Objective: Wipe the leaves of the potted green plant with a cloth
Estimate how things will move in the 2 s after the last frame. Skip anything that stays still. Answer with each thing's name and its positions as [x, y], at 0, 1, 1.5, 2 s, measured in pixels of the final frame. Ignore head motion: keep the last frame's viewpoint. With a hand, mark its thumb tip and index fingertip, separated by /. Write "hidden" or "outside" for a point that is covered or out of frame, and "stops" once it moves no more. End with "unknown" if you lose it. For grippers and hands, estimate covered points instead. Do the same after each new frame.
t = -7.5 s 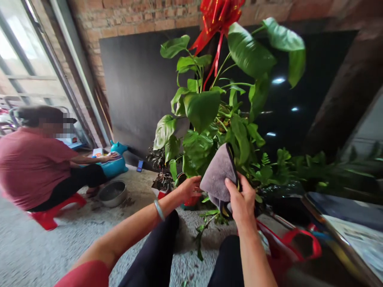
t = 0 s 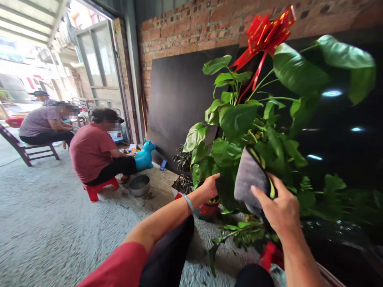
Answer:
gray cloth with yellow-green lining: [253, 181] [254, 170] [263, 184] [271, 197]
right hand: [251, 188]/[257, 176] [256, 177]/[263, 164] unknown

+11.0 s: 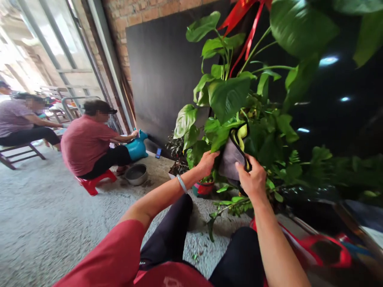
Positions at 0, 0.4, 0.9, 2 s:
gray cloth with yellow-green lining: [234, 155] [239, 157] [238, 166] [246, 181]
right hand: [239, 162]/[240, 154] [242, 166]/[244, 158] [244, 168]/[243, 163] [253, 178]/[251, 169]

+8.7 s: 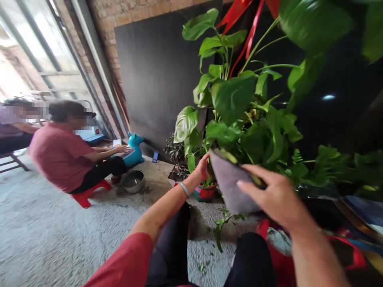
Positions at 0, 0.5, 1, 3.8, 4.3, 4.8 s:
gray cloth with yellow-green lining: [233, 182] [229, 196] [237, 144] [292, 182] [261, 168] [251, 177]
left hand: [210, 152]/[220, 156] [196, 159]/[202, 164] [194, 149]/[193, 146] [243, 165]/[241, 165] [225, 166]/[232, 169] unknown
right hand: [238, 176]/[235, 164] [232, 193]/[228, 182] [236, 145]/[239, 133] [294, 176]/[293, 169] [266, 176]/[267, 165] [257, 179]/[258, 170]

